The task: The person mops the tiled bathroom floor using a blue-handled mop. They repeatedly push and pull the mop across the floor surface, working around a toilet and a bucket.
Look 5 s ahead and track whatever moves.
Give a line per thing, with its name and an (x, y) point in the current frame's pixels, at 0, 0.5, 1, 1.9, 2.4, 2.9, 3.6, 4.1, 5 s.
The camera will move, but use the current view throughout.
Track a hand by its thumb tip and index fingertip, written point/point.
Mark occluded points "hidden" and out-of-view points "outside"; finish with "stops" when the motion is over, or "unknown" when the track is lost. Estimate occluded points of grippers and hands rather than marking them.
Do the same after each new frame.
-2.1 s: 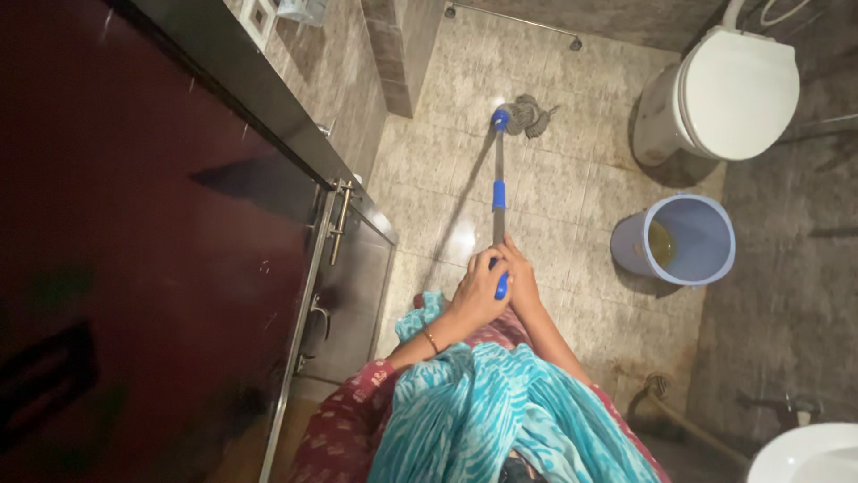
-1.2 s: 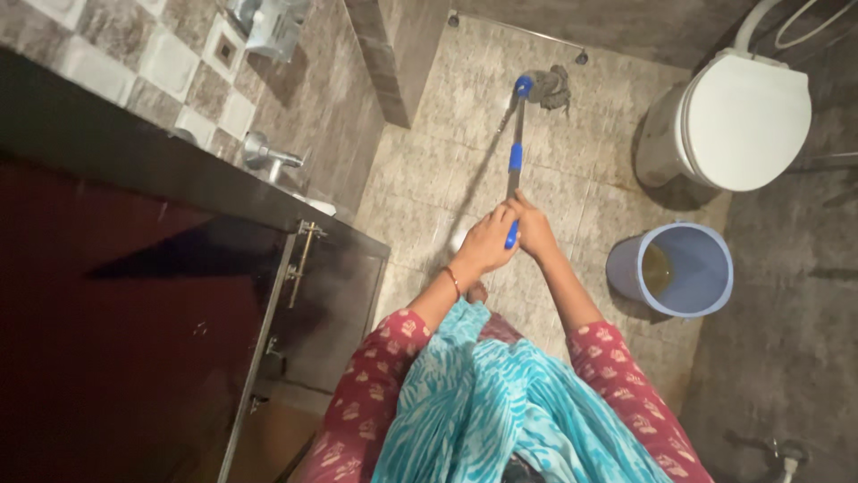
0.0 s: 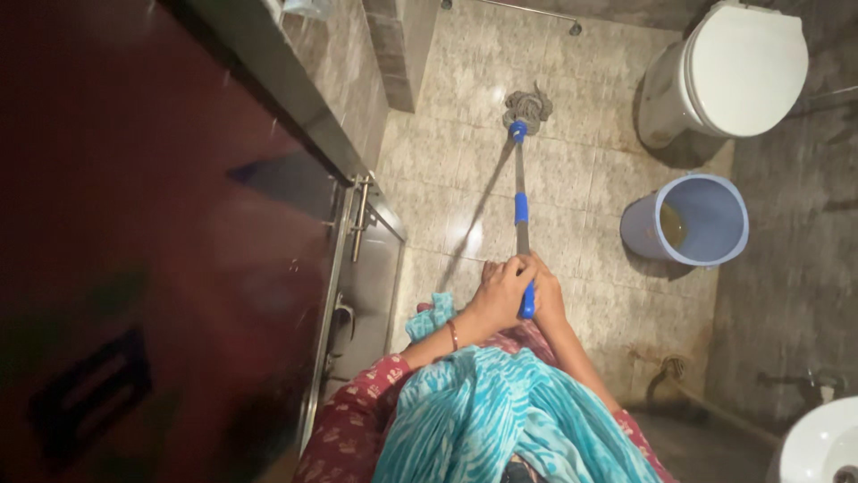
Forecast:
blue-handled string mop: (520, 208) (520, 130) (524, 113) (522, 254) (526, 199) (540, 158) (539, 245) (541, 265) (560, 197)
left hand: (535, 302)/(535, 264) (528, 205)/(523, 188) (527, 186)/(522, 169) (530, 337)/(523, 319) (531, 272)/(526, 257) (538, 230)/(532, 212) (545, 331)/(539, 308) (547, 349)/(543, 332) (554, 270)/(552, 251)
right hand: (515, 274)/(517, 256) (512, 193)/(511, 177) (511, 176)/(510, 162) (507, 315)/(508, 297) (511, 256)/(511, 241) (522, 216)/(521, 204) (525, 309)/(526, 288) (527, 325)/(528, 303) (536, 253)/(535, 238)

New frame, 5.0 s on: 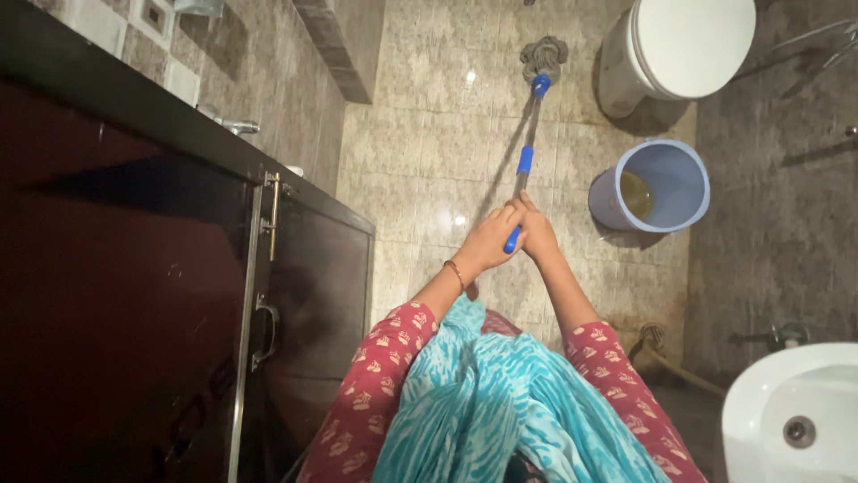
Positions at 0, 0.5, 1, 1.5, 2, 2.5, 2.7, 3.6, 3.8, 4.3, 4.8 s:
blue-handled string mop: (526, 160) (523, 229) (520, 273) (521, 218) (527, 173) (519, 244) (517, 288) (517, 218) (516, 211) (501, 241) (434, 280)
left hand: (525, 235)/(522, 217) (530, 316)/(527, 294) (533, 372)/(531, 356) (523, 302)/(518, 287) (522, 242)/(517, 227) (524, 332)/(522, 315) (528, 380)/(527, 366) (523, 300)/(519, 285) (521, 291)/(516, 278) (503, 321)/(501, 309) (431, 365)/(429, 353)
right hand: (508, 220)/(506, 205) (509, 291)/(507, 275) (506, 340)/(505, 320) (505, 280)/(504, 265) (509, 228)/(509, 205) (506, 306)/(505, 289) (507, 355)/(505, 328) (505, 279)/(503, 266) (505, 270)/(502, 258) (493, 290)/(486, 281) (426, 343)/(420, 324)

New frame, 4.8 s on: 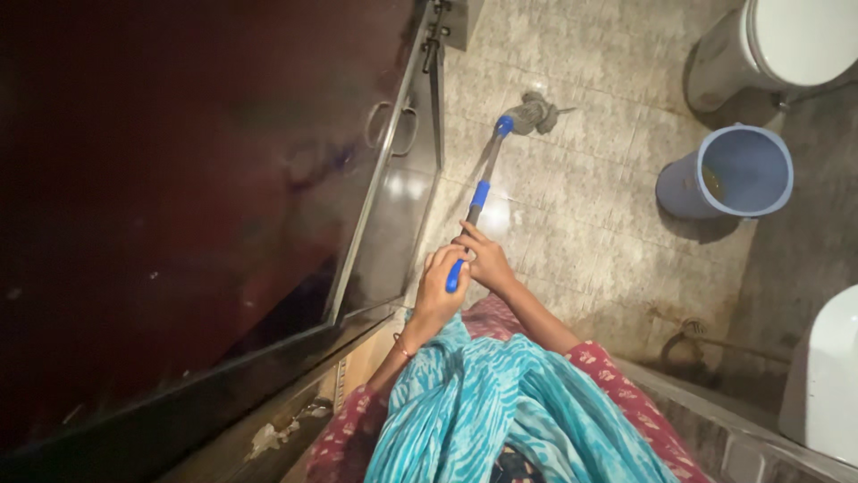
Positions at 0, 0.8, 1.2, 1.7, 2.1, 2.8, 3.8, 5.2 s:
blue-handled string mop: (480, 195) (499, 209) (511, 225) (510, 221) (518, 170) (523, 202) (515, 213) (525, 241)
left hand: (466, 267)/(466, 257) (506, 291)/(504, 278) (522, 307)/(519, 291) (521, 302)/(520, 284) (521, 239)/(520, 224) (531, 282)/(531, 263) (520, 285)/(521, 272) (539, 333)/(533, 322)
right hand: (458, 261)/(455, 242) (486, 259)/(488, 251) (500, 279)/(499, 266) (503, 275)/(499, 265) (506, 221)/(506, 212) (508, 252)/(515, 243) (507, 261)/(501, 250) (507, 294)/(513, 286)

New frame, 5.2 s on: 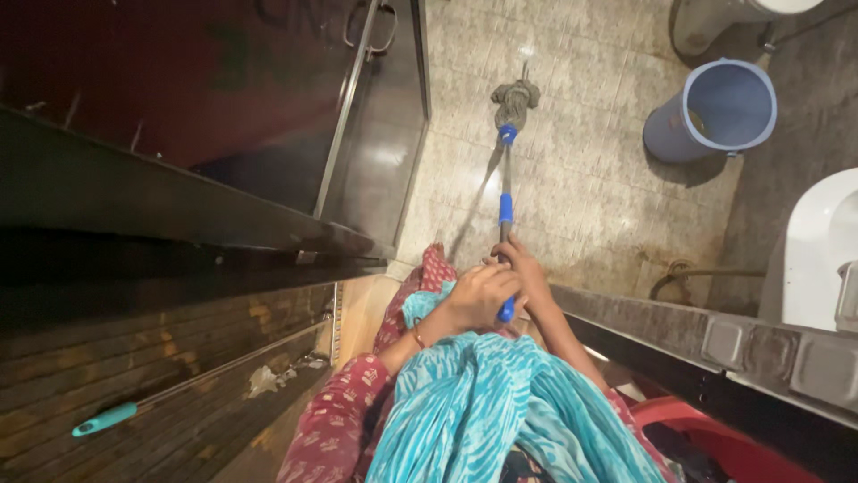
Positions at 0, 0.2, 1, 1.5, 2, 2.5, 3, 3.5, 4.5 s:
blue-handled string mop: (505, 208) (504, 209) (516, 146) (506, 179) (504, 210) (509, 162) (514, 152) (503, 206) (509, 153)
left hand: (522, 301)/(515, 290) (514, 298)/(515, 286) (517, 227)/(517, 206) (513, 261)/(512, 245) (509, 299)/(508, 289) (512, 241)/(511, 225) (514, 225)/(515, 211) (505, 296)/(504, 287) (504, 227)/(505, 214)
right hand: (491, 264)/(497, 255) (492, 261)/(493, 253) (503, 203)/(503, 192) (495, 237)/(497, 227) (490, 267)/(491, 260) (496, 219)/(496, 210) (497, 209)/(500, 199) (480, 261)/(489, 247) (490, 211)/(493, 201)

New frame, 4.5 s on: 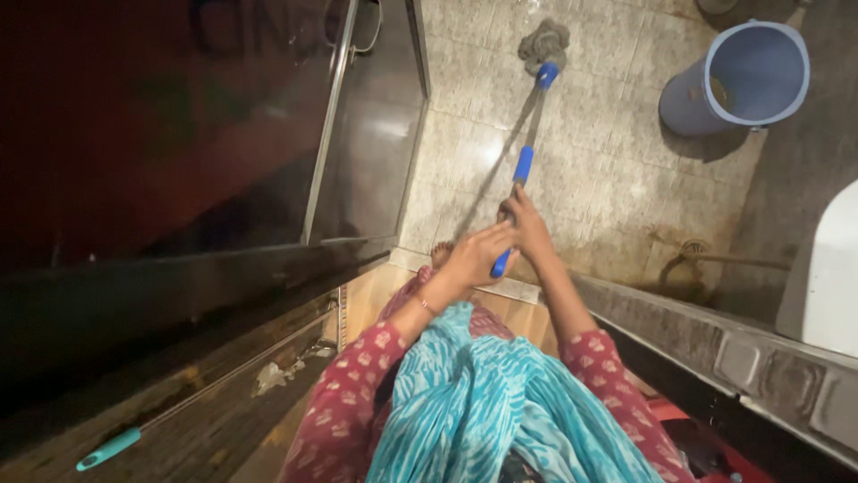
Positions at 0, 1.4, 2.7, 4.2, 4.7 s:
blue-handled string mop: (523, 165) (529, 186) (543, 201) (544, 194) (543, 223)
left hand: (514, 254)/(516, 239) (527, 276)/(528, 249) (551, 293)/(549, 274) (543, 275)/(538, 259) (541, 320)/(535, 302)
right hand: (500, 223)/(504, 212) (511, 251)/(517, 227) (527, 272)/(532, 246) (521, 258)/(524, 240) (520, 293)/(527, 270)

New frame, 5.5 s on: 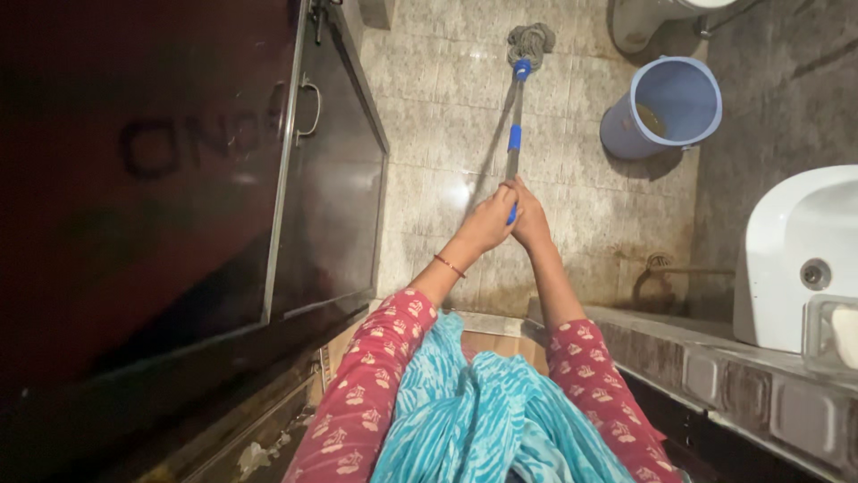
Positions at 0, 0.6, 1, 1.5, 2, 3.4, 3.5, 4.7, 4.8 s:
blue-handled string mop: (515, 138) (510, 195) (513, 200) (534, 137) (523, 158) (536, 138) (533, 147) (524, 153) (527, 142)
left hand: (521, 213)/(514, 198) (514, 285)/(509, 263) (512, 301)/(507, 278) (538, 215)/(531, 202) (522, 242)/(517, 227) (538, 217)/(528, 197) (531, 228)/(522, 207) (526, 246)/(523, 225) (518, 231)/(526, 207)
right hand: (502, 202)/(504, 184) (495, 274)/(501, 247) (495, 283)/(499, 263) (520, 204)/(521, 187) (508, 230)/(508, 211) (518, 207)/(522, 189) (513, 217)/(517, 200) (509, 234)/(514, 214) (514, 220)/(520, 200)

